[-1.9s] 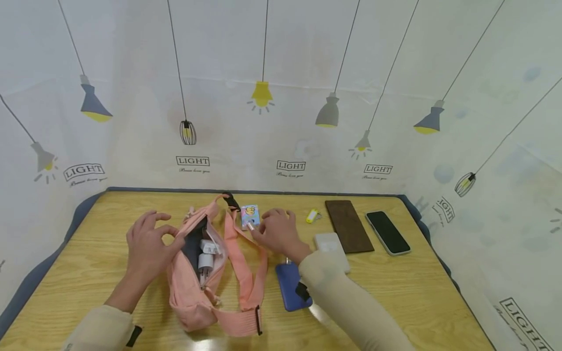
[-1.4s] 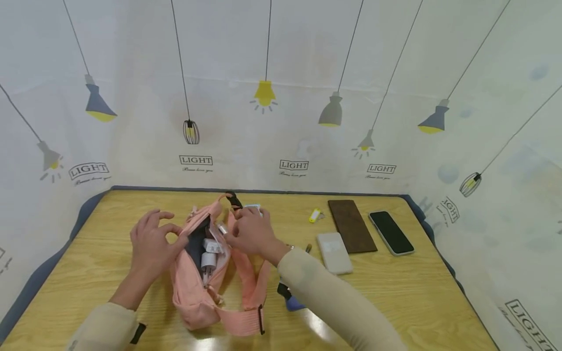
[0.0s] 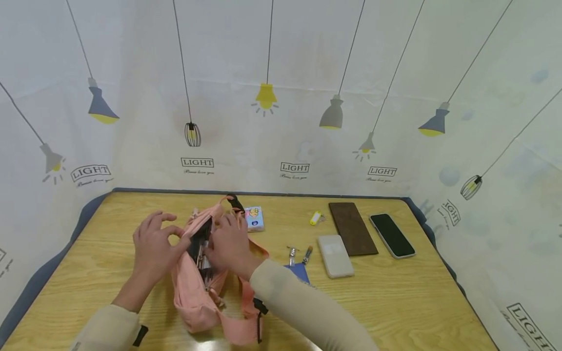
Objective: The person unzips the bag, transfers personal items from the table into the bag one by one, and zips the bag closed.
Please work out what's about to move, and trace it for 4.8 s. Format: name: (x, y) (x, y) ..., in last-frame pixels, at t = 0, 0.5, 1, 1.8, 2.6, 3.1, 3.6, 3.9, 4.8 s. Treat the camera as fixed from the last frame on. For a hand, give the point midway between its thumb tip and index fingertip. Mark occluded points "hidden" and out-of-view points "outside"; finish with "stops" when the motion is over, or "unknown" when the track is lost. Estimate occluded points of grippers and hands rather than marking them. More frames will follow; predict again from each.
metal nail clipper: (307, 255) (307, 255) (307, 255) (307, 255) (307, 255) (308, 256) (308, 257) (308, 252) (297, 238)
right hand: (214, 246) (219, 242) (246, 233) (294, 229) (309, 245) (309, 249) (310, 252) (311, 247) (300, 234)

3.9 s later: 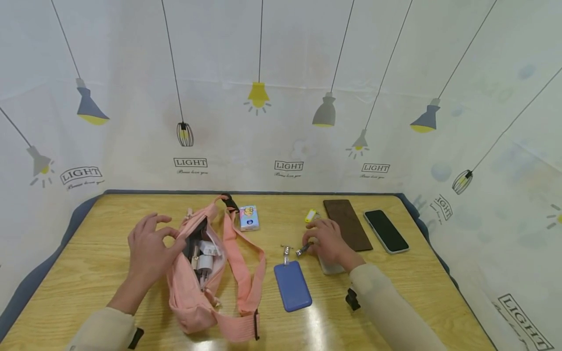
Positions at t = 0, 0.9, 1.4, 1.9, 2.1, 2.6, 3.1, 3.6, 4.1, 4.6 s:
metal nail clipper: (303, 250) (291, 236) (259, 236) (231, 239) (222, 242) (204, 250) (196, 253) (196, 253) hidden hidden
right hand: (306, 245) (296, 232) (267, 231) (241, 234) (232, 236) (215, 242) (208, 244) (210, 239) (212, 239) (230, 233)

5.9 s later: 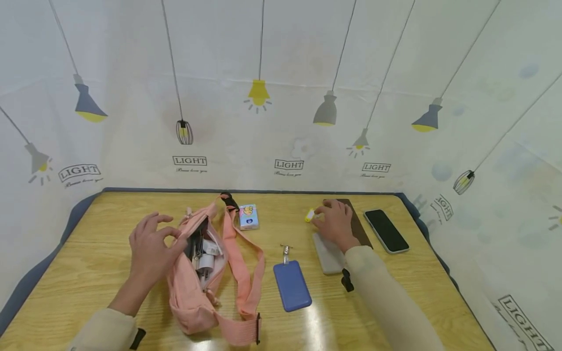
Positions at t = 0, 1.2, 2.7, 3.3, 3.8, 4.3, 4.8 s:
key with yellow tag: (310, 215) (308, 216) (297, 211) (269, 221) (225, 230) (198, 257) (198, 258)
right hand: (313, 214) (313, 212) (299, 204) (272, 211) (232, 222) (207, 241) (207, 243)

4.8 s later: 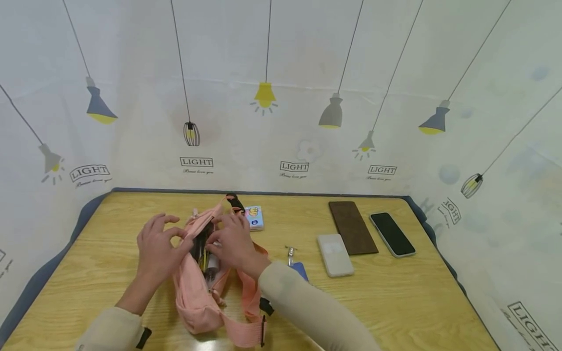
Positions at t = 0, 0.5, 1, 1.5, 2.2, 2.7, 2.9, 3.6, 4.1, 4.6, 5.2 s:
blue badge holder with clip: (299, 270) (299, 270) (299, 270) (299, 270) (299, 270) (299, 270) (299, 270) (299, 284) (298, 267) (298, 267) (289, 273)
right hand: (212, 243) (211, 240) (225, 236) (258, 229) (290, 233) (291, 248) (291, 247) (294, 261) (297, 249) (297, 253) (291, 249)

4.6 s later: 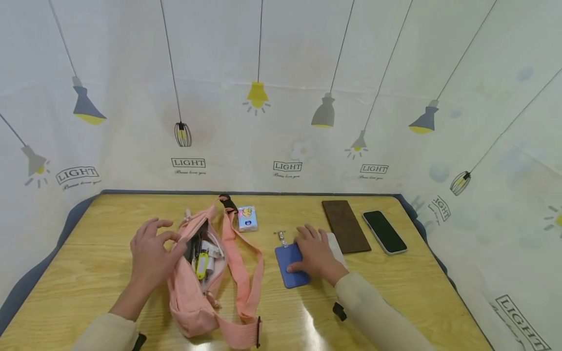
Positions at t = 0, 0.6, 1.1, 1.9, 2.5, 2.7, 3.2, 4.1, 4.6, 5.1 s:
blue badge holder with clip: (292, 266) (284, 270) (287, 252) (233, 243) (213, 261) (211, 261) (202, 259) stops
right hand: (291, 253) (286, 249) (287, 233) (239, 222) (221, 240) (219, 242) (208, 248) (209, 244) (227, 223) (251, 216)

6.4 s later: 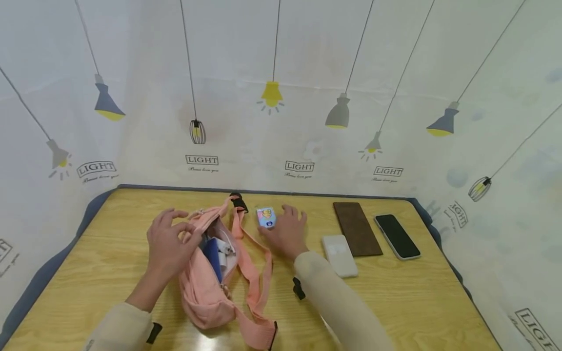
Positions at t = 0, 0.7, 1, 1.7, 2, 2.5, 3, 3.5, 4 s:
pink waist bag: (208, 270) (208, 270) (208, 271) (207, 270) (205, 271) (206, 270) (223, 253) (235, 248) (241, 251)
light blue tissue pack: (266, 217) (232, 231) (223, 234) (213, 239) stops
left hand: (202, 231) (206, 228) (207, 228) (204, 229) (202, 230) (203, 230) (214, 217) (225, 224) (229, 255)
right hand: (270, 223) (240, 239) (229, 243) (219, 244) (228, 239) (239, 240) (245, 218) (255, 217) (253, 226)

